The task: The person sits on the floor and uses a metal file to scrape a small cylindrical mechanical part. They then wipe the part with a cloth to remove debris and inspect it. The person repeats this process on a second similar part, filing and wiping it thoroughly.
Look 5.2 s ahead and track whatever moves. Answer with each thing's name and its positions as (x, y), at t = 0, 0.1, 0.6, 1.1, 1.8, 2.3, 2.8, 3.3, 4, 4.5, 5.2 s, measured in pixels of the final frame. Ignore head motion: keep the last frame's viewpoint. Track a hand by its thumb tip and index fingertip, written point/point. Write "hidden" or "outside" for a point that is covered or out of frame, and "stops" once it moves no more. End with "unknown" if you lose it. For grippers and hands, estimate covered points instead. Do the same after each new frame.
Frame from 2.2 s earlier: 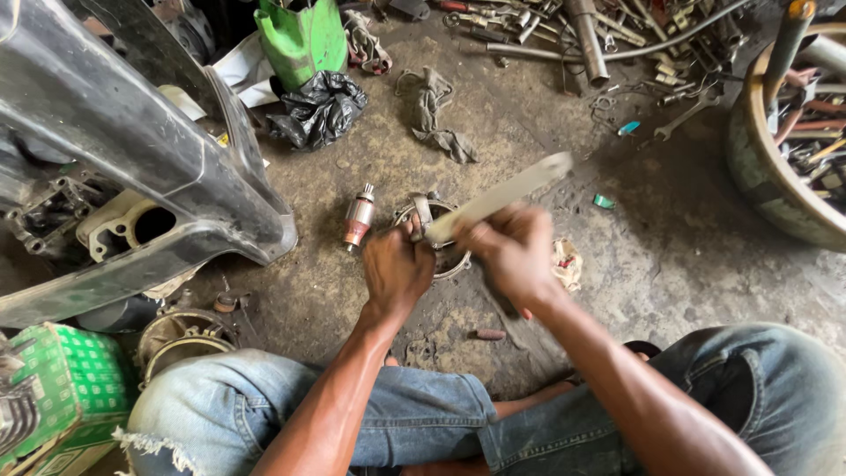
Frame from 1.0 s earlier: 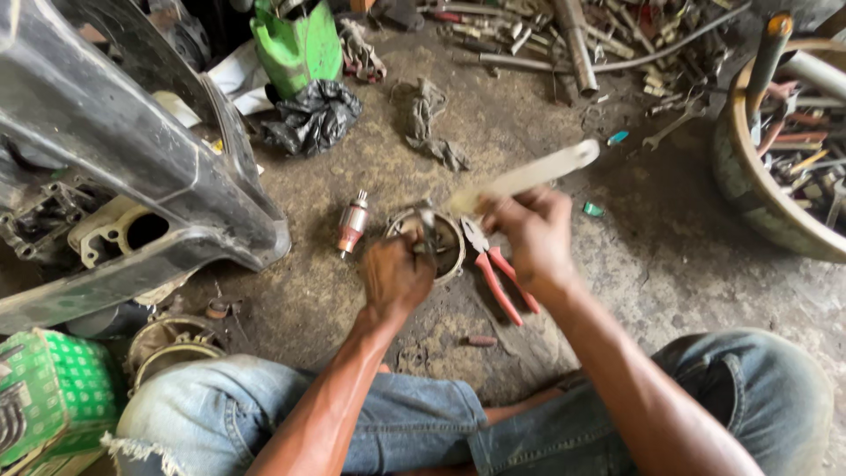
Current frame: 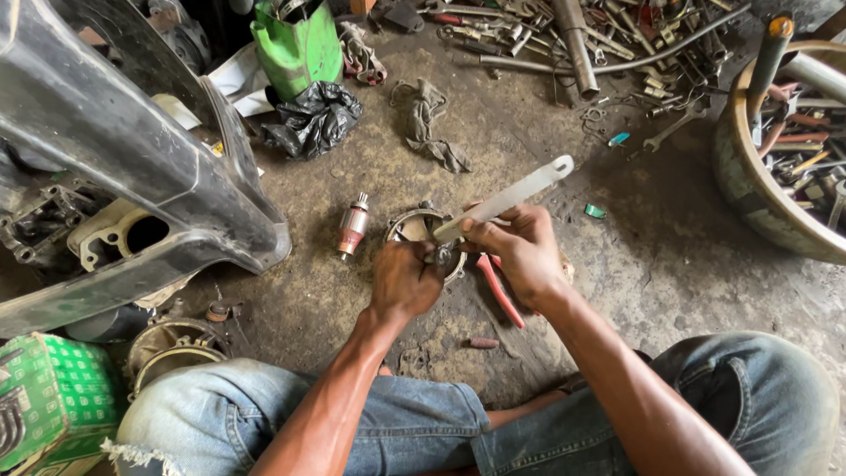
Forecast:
small dark metal part with shaft: (442, 255) (439, 257) (434, 259) (434, 259) (435, 261) (430, 255) (432, 253) (430, 259) (426, 251) stops
right hand: (473, 221)/(464, 210) (466, 225)/(456, 208) (457, 235)/(451, 233) (459, 233)/(455, 234) (459, 232)/(452, 224) (455, 234)/(448, 227) (455, 230)/(452, 227) (452, 242)/(444, 237) (457, 232)/(453, 227) (453, 237)/(447, 232) (464, 222)/(458, 220)

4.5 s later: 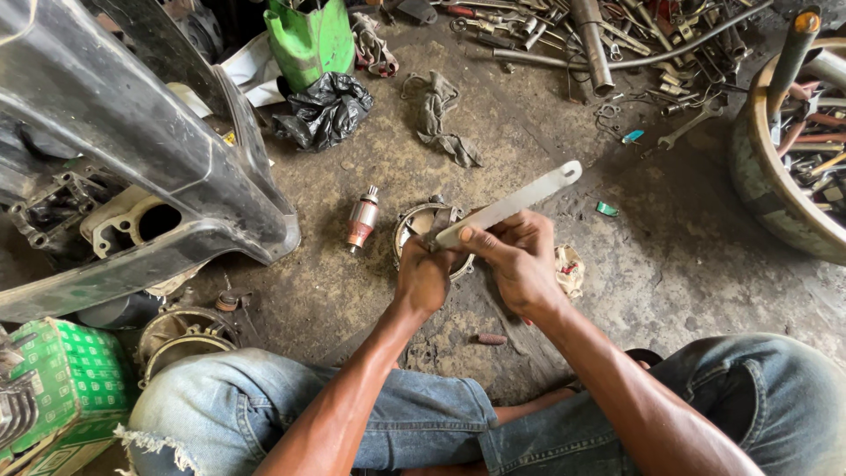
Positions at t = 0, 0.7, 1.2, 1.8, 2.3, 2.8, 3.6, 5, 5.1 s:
flat silver saw blade used as a file: (509, 205) (531, 191) (528, 181) (492, 265) stops
small dark metal part with shaft: (434, 245) (440, 242) (452, 247) (422, 222) (451, 248) (461, 261) (438, 257) stops
cream cloth with red patch: (568, 271) (568, 271) (568, 271) (568, 271) (489, 225) (497, 229) (545, 205) (485, 232) (481, 223)
left hand: (444, 246)/(452, 265) (452, 256)/(460, 266) (462, 246)/(452, 271) (432, 216)/(430, 238) (451, 252)/(465, 246) (457, 262)/(458, 276) (435, 266)/(443, 274) (439, 240)/(448, 262) (440, 244)/(453, 260)
right hand: (469, 232)/(463, 228) (481, 217)/(474, 215) (482, 221)/(477, 219) (533, 261)/(546, 255) (494, 213)/(494, 221) (494, 208)/(501, 221) (544, 177)/(533, 179) (462, 227)/(457, 227) (472, 221)/(468, 212)

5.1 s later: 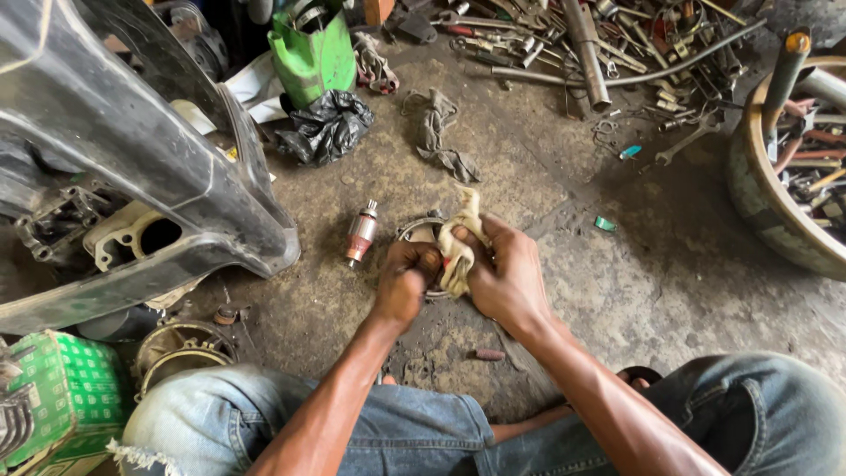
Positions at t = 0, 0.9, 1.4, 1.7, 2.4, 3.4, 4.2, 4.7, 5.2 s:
small dark metal part with shaft: (434, 268) (456, 276) (435, 269) (435, 270) (449, 267) (467, 280) (453, 267) (423, 251) (449, 266)
cream cloth with red patch: (459, 247) (486, 228) (447, 249) (462, 259) (472, 258) (494, 241) (464, 270) (478, 242) (471, 271)
left hand: (434, 260)/(446, 275) (454, 276)/(444, 294) (432, 260)/(437, 283) (436, 258)/(435, 282) (443, 263)/(453, 282) (459, 273)/(455, 297) (454, 254)/(447, 284) (420, 238)/(431, 268) (450, 239)/(465, 258)
right hand: (464, 237)/(461, 228) (487, 233)/(495, 213) (461, 261)/(461, 243) (447, 272)/(449, 249) (465, 251)/(468, 237) (495, 245)/(486, 237) (469, 233)/(459, 238) (525, 198)/(479, 213) (475, 232)/(468, 223)

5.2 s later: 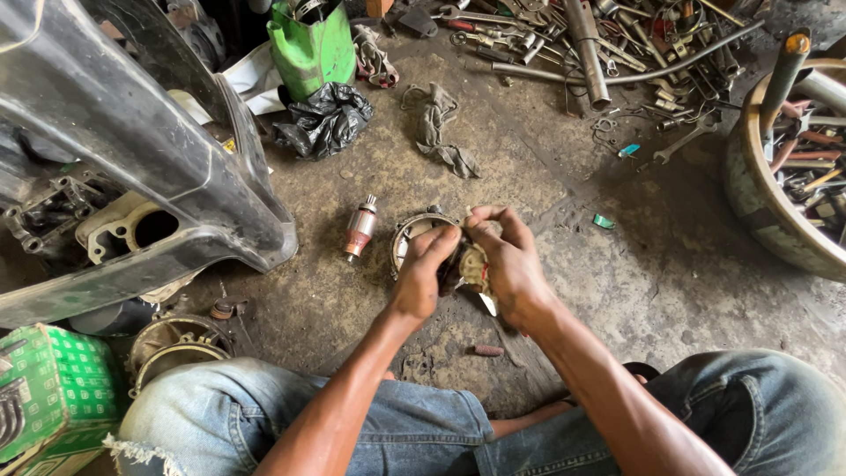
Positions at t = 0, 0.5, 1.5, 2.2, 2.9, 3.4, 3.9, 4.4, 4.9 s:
small dark metal part with shaft: (451, 260) (426, 264) (440, 288) (442, 235) (442, 267) (459, 267) (449, 268) (458, 259) (452, 254)
cream cloth with red patch: (472, 266) (451, 265) (452, 259) (507, 228) (462, 296) (467, 276) (472, 256) (476, 238) (492, 236)
left hand: (452, 233)/(467, 252) (432, 224)/(441, 234) (436, 265)/(448, 277) (450, 235)/(461, 228) (432, 230)/(448, 240) (459, 240)/(457, 251) (450, 227)/(444, 239) (478, 253)/(459, 264) (466, 239)/(449, 250)
right hand: (477, 226)/(470, 218) (457, 239)/(453, 231) (464, 272)/(446, 245) (520, 202)/(499, 200) (436, 312)/(437, 310) (459, 274)/(454, 250) (449, 294)/(449, 291) (481, 254)/(470, 248) (449, 285)/(454, 288)

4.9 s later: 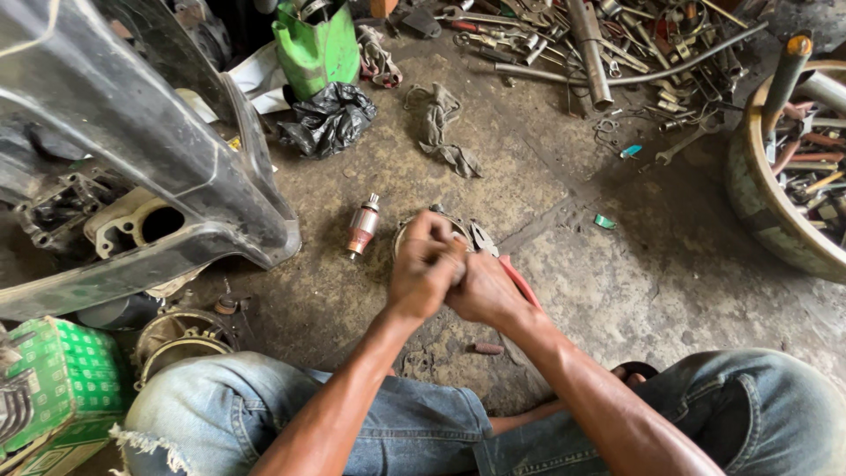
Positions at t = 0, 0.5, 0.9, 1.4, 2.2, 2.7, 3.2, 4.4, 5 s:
small dark metal part with shaft: (450, 254) (444, 250) (452, 266) (457, 247) (414, 251) (424, 250) (422, 238) (423, 271) (408, 269)
cream cloth with red patch: (491, 237) (506, 234) (503, 236) (500, 238) (428, 280) (440, 281) (426, 275) (428, 288) (456, 254)
left hand: (465, 239)/(448, 250) (463, 257)/(443, 277) (461, 248)/(445, 278) (474, 248)/(458, 255) (401, 221)/(416, 237) (406, 217)/(431, 250) (421, 229)/(440, 240) (406, 216)/(425, 255) (373, 226)/(394, 230)
right hand: (448, 286)/(453, 288) (508, 222)/(495, 237) (444, 283)/(445, 281) (504, 236)/(493, 243) (439, 310)/(436, 304) (457, 294)/(449, 275) (437, 297)/(431, 264) (436, 309)/(438, 294) (460, 244)/(454, 249)

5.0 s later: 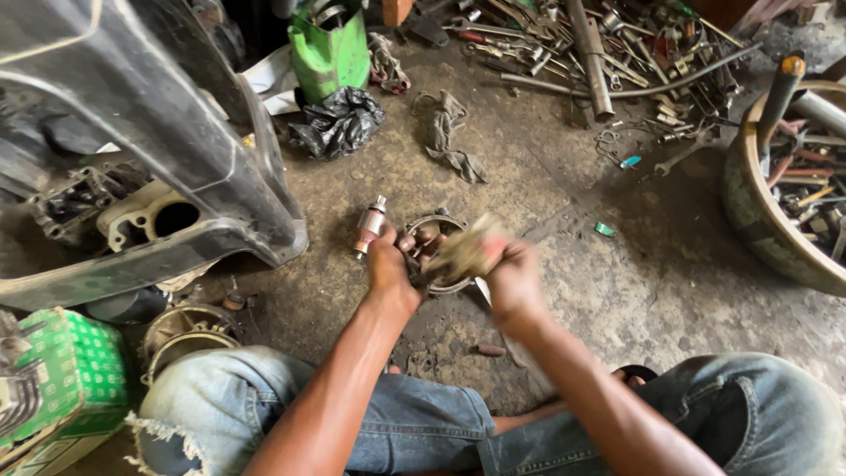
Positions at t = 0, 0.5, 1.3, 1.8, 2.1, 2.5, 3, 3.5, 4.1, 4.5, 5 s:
small dark metal part with shaft: (416, 267) (428, 268) (432, 272) (435, 274) (440, 286) (445, 301) (447, 307) (446, 293) (436, 280) (438, 250) (450, 254)
cream cloth with red patch: (465, 253) (414, 300) (412, 283) (477, 225) (406, 286) (443, 244) (429, 262) (471, 243) (448, 244) (434, 271) (545, 185)
left hand: (383, 225)/(404, 229) (413, 230)/(425, 253) (430, 238)/(437, 239) (416, 231)/(441, 236) (415, 249)/(436, 251) (431, 257)/(454, 264) (437, 248)/(462, 267) (436, 238)/(457, 242) (428, 220)/(449, 239) (443, 225)/(467, 244) (464, 243)/(470, 252)
right hand: (469, 243)/(464, 247) (447, 294)/(434, 272) (449, 289)/(441, 278) (490, 231)/(480, 233) (428, 285)/(433, 268) (446, 260)/(448, 268) (437, 296)/(444, 278) (473, 232)/(465, 227) (489, 270)/(483, 238) (456, 296)/(450, 296) (533, 213)/(546, 188)

